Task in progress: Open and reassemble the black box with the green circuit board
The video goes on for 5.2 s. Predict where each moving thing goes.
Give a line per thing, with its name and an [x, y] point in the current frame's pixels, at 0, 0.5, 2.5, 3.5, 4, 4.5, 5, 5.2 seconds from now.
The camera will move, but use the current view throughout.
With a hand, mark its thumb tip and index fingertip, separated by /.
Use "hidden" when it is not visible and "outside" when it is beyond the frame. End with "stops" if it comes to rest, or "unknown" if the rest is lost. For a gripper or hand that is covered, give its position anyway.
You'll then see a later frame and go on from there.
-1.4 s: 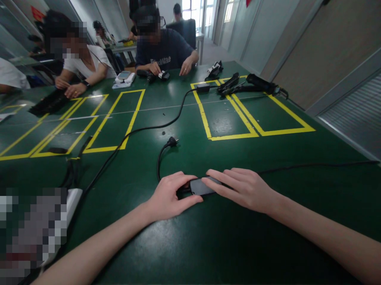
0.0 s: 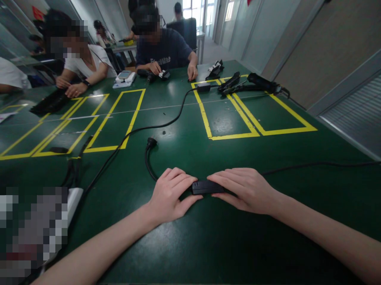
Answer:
green circuit board with black power cord: [206, 188] [211, 183] hidden [297, 127] [275, 144] [249, 164] [216, 188] [218, 190]
black plastic box cover: [207, 186] [212, 181] hidden [299, 123] [276, 138] [246, 158] [204, 185] [205, 186]
black plastic box base: [207, 192] [210, 188] hidden [288, 129] [270, 149] [246, 175] [213, 211] [212, 212]
left hand: [204, 196]/[199, 183] [198, 191]/[200, 175] [195, 195]/[205, 187] [197, 198]/[204, 192] [197, 198]/[204, 192] [196, 197]/[203, 192] [201, 201]/[188, 198] [202, 208]/[193, 201]
right hand: [215, 193]/[208, 182] [222, 187]/[205, 176] unknown

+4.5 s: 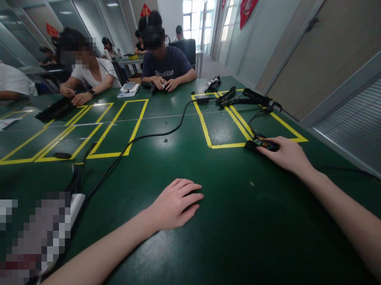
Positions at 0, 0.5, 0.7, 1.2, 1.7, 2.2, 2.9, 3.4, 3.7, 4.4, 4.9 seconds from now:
green circuit board with black power cord: [248, 171] [217, 195] [218, 197] [216, 197] [215, 202] [214, 199] [213, 199] [210, 192] [209, 192] [207, 188] [207, 186]
black plastic box cover: [244, 166] [205, 191] [206, 192] [206, 187] [206, 187] [206, 187] [206, 181] [204, 176] [204, 176] [202, 173] [204, 172]
black plastic box base: [244, 183] [214, 218] [213, 218] [213, 218] [213, 218] [213, 218] [213, 218] [218, 218] [219, 218] [216, 215] [213, 201]
left hand: [197, 205]/[203, 199] [202, 208]/[189, 204] [204, 215]/[194, 208] [201, 206]/[199, 194] [196, 197]/[199, 186] [193, 196]/[196, 194] [196, 200]/[198, 192] [195, 193]/[196, 185] [195, 192]/[196, 185] [195, 191]/[195, 188] [191, 188]/[193, 185]

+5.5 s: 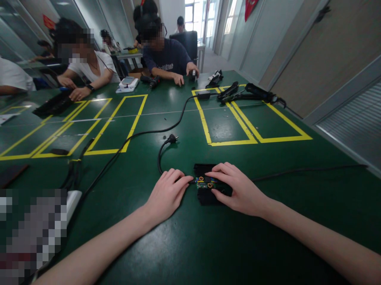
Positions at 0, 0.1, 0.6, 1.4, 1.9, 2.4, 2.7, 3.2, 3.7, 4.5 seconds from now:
left hand: [186, 183]/[193, 180] [186, 183]/[193, 180] [186, 181]/[192, 173] [196, 193]/[195, 169] [195, 193]/[194, 169] [195, 192]/[194, 167] [195, 193]/[193, 167] [195, 192]/[194, 167] [186, 181]/[189, 181] [189, 187]/[191, 189]
right hand: [213, 189]/[203, 178] [213, 188]/[202, 177] [224, 182]/[219, 177] [222, 189]/[215, 175] [220, 190]/[212, 171] [220, 189]/[212, 171] [221, 191]/[213, 173] [220, 188]/[213, 172] [226, 180]/[223, 181] [226, 187]/[221, 187]

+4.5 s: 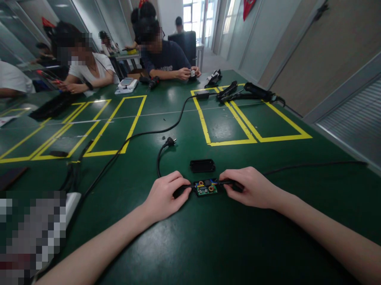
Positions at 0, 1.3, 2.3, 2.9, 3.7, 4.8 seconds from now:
black plastic box cover: [202, 165] [202, 165] [205, 169] [207, 171] [209, 175] [215, 183]
black plastic box base: [207, 193] [208, 192] [208, 191] [208, 191] [208, 191] [215, 188]
left hand: [188, 188]/[190, 189] [192, 188]/[194, 187] [197, 194]/[199, 186] [194, 193]/[197, 168] [193, 197]/[199, 174] [214, 198]/[208, 187]
right hand: [226, 187]/[221, 187] [223, 183]/[226, 190] [219, 176]/[211, 174] [217, 175]/[212, 165] [218, 179]/[212, 174] [220, 154]/[225, 180]

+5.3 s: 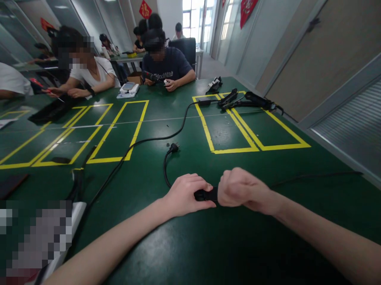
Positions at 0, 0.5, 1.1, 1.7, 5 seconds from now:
black plastic box cover: [208, 194] [214, 192] [218, 191] [216, 192] hidden
black plastic box base: [208, 199] [214, 198] [218, 197] [216, 197] hidden
left hand: [216, 205]/[208, 196] [214, 206]/[209, 193] [214, 199]/[211, 191] [220, 202]/[212, 188] [215, 200]/[213, 199]
right hand: [230, 187]/[251, 198] [225, 174]/[241, 189] [219, 199]/[218, 191] [217, 196]/[215, 190] unknown

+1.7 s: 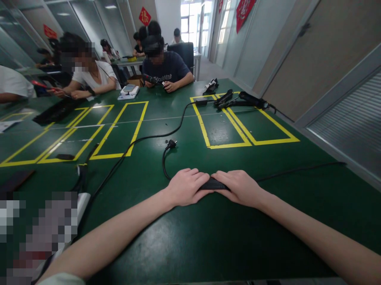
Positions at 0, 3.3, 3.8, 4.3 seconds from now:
black plastic box cover: [212, 184] hidden [283, 136] [280, 134]
black plastic box base: [212, 188] hidden [281, 145] [278, 145]
left hand: [215, 192]/[209, 181] [210, 191]/[209, 191] stops

